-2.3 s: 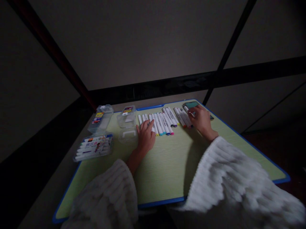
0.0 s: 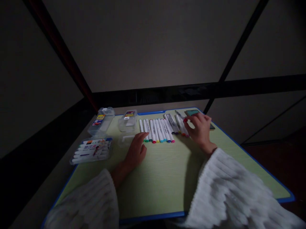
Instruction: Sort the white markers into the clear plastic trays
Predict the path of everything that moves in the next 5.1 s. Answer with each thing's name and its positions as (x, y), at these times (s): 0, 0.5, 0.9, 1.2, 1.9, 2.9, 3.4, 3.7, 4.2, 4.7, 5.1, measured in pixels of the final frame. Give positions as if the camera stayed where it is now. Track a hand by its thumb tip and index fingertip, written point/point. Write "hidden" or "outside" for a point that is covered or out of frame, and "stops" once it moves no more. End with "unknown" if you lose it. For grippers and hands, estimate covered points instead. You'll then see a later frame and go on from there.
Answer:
white marker with red cap: (181, 116) (157, 130) (156, 132) stops
left hand: (142, 145)/(150, 134) (144, 146)/(154, 135) (145, 145)/(154, 136) (147, 146)/(155, 137) (150, 148)/(155, 132) (150, 147)/(157, 135) (150, 147)/(157, 135) (152, 147)/(156, 136) (151, 148)/(155, 136) stops
right hand: (186, 122)/(184, 120) (163, 137)/(162, 137) (161, 139)/(159, 138) (160, 140)/(157, 138) (158, 142)/(154, 141) (166, 137)/(156, 134) (164, 139)/(155, 135) (164, 139)/(154, 135) (185, 125)/(184, 124) (178, 130)/(180, 130) (179, 131)/(182, 131)

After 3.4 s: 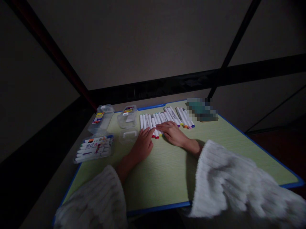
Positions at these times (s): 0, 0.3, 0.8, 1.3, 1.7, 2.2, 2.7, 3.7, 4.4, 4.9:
white marker with yellow cap: (179, 117) (179, 117) (179, 117) (179, 117) (179, 116) (177, 114) (177, 112) (174, 114) (170, 121) (161, 125)
right hand: (164, 132)/(154, 129) (163, 133)/(154, 129) (185, 117)/(184, 116) (178, 122)/(180, 122) (179, 123)/(182, 123) (183, 118)/(184, 117) (181, 115)/(179, 112) (176, 117)/(174, 112) (173, 122)/(166, 117) (166, 129)/(159, 127)

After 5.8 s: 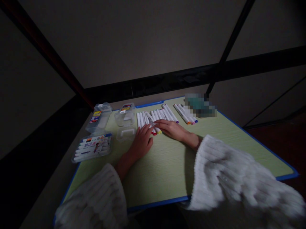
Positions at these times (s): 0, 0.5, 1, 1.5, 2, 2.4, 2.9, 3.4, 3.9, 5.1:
white marker with blue cap: (190, 114) (190, 114) (190, 114) (190, 114) (190, 114) (190, 114) (190, 114) (185, 115) (183, 115) (168, 120)
right hand: (160, 128)/(153, 128) (158, 129)/(153, 128) (160, 128)/(154, 127) (165, 125)/(154, 124) (185, 116)/(177, 114) (197, 112)/(192, 112) (190, 118)/(189, 117) (189, 119)/(188, 113) (186, 120)/(185, 119) (169, 122)/(166, 118)

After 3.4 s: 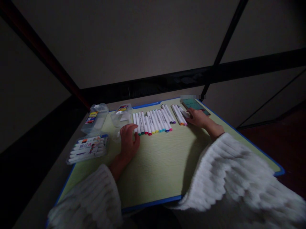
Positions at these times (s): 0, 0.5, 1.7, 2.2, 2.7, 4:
white marker with blue cap: (185, 114) (182, 114) (167, 119) stops
right hand: (187, 119)/(187, 112) (185, 119)/(184, 118) (168, 121)/(165, 117) (172, 119)/(167, 120) (172, 120)/(166, 121) (175, 118)/(169, 113)

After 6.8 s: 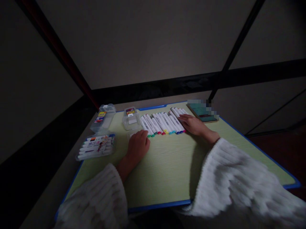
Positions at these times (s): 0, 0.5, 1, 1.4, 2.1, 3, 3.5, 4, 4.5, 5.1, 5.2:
right hand: (183, 122)/(178, 119) (171, 132)/(160, 127) (165, 135)/(159, 129) (159, 140)/(155, 130) (167, 137)/(162, 129) (159, 136)/(160, 131) (159, 134)/(160, 130) (159, 134)/(160, 129) (160, 134)/(160, 130) (160, 136)/(161, 132) (165, 132)/(165, 129)

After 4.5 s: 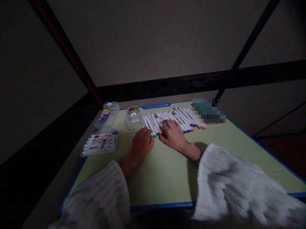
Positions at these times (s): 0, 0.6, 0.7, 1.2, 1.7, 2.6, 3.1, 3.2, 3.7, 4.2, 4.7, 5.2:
white marker with crimson cap: (156, 124) (156, 124) (156, 124) (156, 124) (156, 128) (156, 133) (157, 134) (157, 134) (158, 135) (161, 136) stops
left hand: (151, 136)/(153, 135) (150, 136)/(152, 135) (150, 136)/(152, 135) (157, 136)/(160, 134) (158, 137)/(161, 135) (160, 140)/(163, 137) (161, 140)/(164, 139) (162, 141)/(164, 140) (163, 142)/(164, 141) stops
right hand: (161, 135)/(162, 131) (161, 138)/(163, 133) (166, 133)/(167, 131) (177, 129)/(176, 122) (177, 128)/(176, 122) (176, 128)/(176, 124) stops

